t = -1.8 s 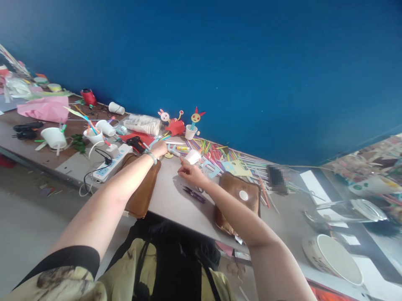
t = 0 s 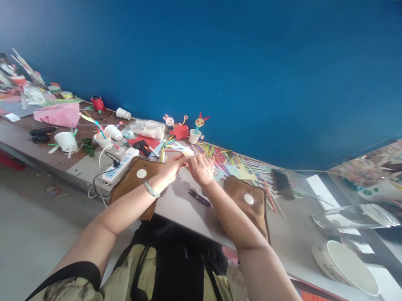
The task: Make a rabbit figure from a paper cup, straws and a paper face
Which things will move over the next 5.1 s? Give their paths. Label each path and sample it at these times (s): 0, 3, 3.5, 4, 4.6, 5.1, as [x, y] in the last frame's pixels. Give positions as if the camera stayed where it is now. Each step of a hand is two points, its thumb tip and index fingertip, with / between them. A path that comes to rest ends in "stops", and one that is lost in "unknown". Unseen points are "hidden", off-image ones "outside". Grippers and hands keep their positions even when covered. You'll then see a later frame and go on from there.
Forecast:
yellow paper rabbit face with blue ears: [187, 153] [182, 145] [185, 144] [185, 141] [186, 144] [187, 144]
black hot glue gun: [142, 148] [191, 158] [219, 156] [200, 157] [197, 160] [197, 162]
left hand: [192, 158]/[188, 162] [183, 144]/[184, 145] [187, 148]/[187, 150] [184, 146]/[186, 147] [185, 147]/[187, 150] [185, 148]/[186, 151]
right hand: [190, 159]/[191, 163] [185, 167]/[189, 163] [210, 162]/[207, 164] [195, 164]/[194, 171] [195, 167]/[191, 162] [194, 167]/[190, 162]

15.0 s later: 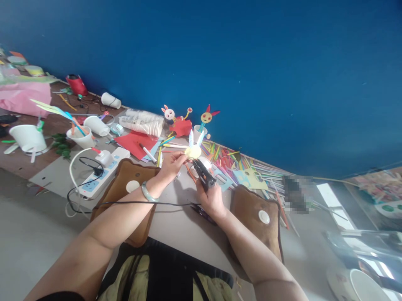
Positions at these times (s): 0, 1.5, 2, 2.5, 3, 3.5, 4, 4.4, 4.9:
yellow paper rabbit face with blue ears: [193, 151] hidden [192, 153] [187, 148] [186, 147] [191, 149] [199, 161] [206, 171] [206, 168]
black hot glue gun: [204, 174] hidden [114, 146] [120, 153] stops
white paper cup with orange straws: [207, 164] [207, 164] [207, 164] [207, 164] [197, 164] [190, 179] [187, 181] stops

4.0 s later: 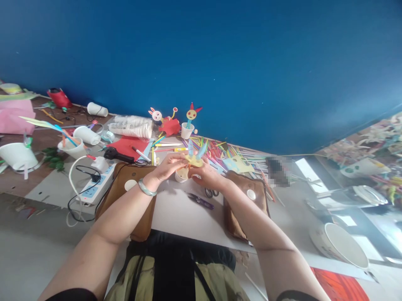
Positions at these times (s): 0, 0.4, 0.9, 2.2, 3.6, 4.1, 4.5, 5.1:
yellow paper rabbit face with blue ears: [189, 153] [196, 161] [196, 158] [193, 162] [198, 152] [197, 153] stops
right hand: [195, 175]/[190, 179] [194, 175]/[187, 177] [204, 163]/[203, 160] [200, 160]/[200, 158] [199, 152]/[203, 149] [198, 153]/[200, 151] unknown

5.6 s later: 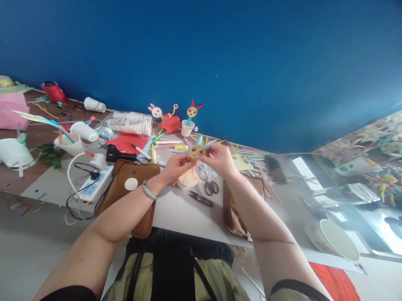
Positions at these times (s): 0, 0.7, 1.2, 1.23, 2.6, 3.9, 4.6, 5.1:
right hand: [195, 155]/[200, 154] [193, 156]/[201, 155] [197, 156]/[199, 149] stops

